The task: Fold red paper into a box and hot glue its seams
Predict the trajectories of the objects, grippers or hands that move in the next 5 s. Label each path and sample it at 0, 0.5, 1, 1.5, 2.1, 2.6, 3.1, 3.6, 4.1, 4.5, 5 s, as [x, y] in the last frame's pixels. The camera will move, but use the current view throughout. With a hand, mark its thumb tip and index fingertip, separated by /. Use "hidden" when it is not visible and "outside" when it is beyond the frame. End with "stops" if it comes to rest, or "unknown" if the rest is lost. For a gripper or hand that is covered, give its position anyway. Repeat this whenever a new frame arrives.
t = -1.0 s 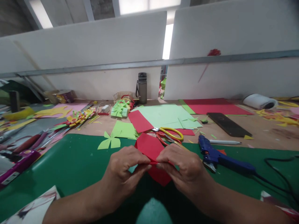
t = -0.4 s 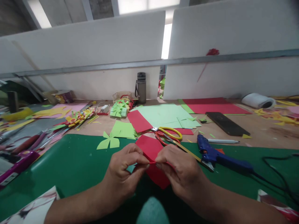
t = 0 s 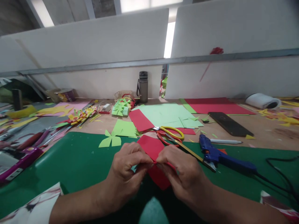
left hand: [149, 161]/[154, 167] [148, 158]/[153, 164] [148, 159]/[153, 167] [150, 161]/[151, 168] [151, 163]/[152, 173] [150, 162]/[152, 170] [150, 159]/[153, 167] [147, 160]/[147, 154] [152, 160]/[157, 164] [148, 159]/[155, 167] [147, 157]/[153, 165]
right hand: [162, 160]/[160, 170] [160, 160]/[157, 168] [160, 162]/[161, 171] [162, 163]/[150, 166] [165, 162]/[160, 169] [161, 159]/[162, 169] [163, 161]/[160, 168] [163, 160]/[163, 171] [160, 160]/[158, 168] [164, 161]/[159, 169] [165, 158]/[156, 162]

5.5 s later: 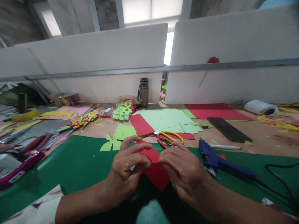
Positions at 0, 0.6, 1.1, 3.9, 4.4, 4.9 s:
folded red paper box: [154, 165] [153, 164] [156, 159] [151, 162] [151, 161] [154, 163]
blue hot glue gun: [219, 162] [219, 162] [219, 162] hidden hidden [228, 166]
left hand: [148, 160]/[154, 167] [149, 171]/[161, 172] [143, 160]/[146, 148] [146, 169]/[149, 149] [146, 169]/[149, 149] [147, 168]/[150, 147]
right hand: [167, 163]/[158, 168] [166, 168]/[160, 176] [166, 156]/[164, 164] unknown

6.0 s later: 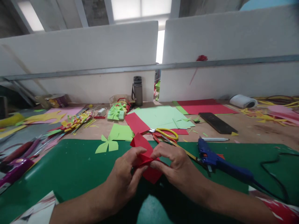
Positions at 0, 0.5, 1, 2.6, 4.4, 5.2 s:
folded red paper box: [146, 159] [144, 159] [145, 158] [155, 174] [146, 189] [146, 187]
blue hot glue gun: [217, 161] [217, 161] [217, 161] [217, 161] [173, 153] [158, 150]
left hand: [143, 165]/[146, 153] [143, 159]/[145, 159] [141, 159]/[148, 163] [139, 155]/[139, 158] [127, 165]/[129, 170] [128, 162]/[131, 168]

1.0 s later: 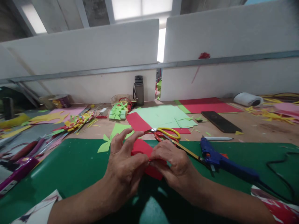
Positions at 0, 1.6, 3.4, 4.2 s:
folded red paper box: [146, 157] [157, 173] [147, 188] [148, 186]
blue hot glue gun: [220, 162] [220, 162] [175, 152] [160, 150]
left hand: [142, 158]/[149, 162] [140, 154]/[140, 157] [129, 164]/[131, 169] [130, 162]/[133, 167]

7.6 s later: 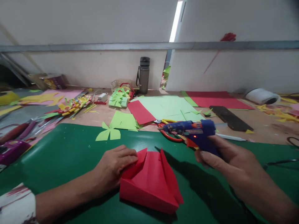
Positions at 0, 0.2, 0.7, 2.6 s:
blue hot glue gun: [187, 140] [195, 136] [190, 141] [175, 152]
left hand: [136, 168]/[140, 164] [132, 175]/[141, 164] [132, 178]/[142, 168] [142, 180]/[151, 162]

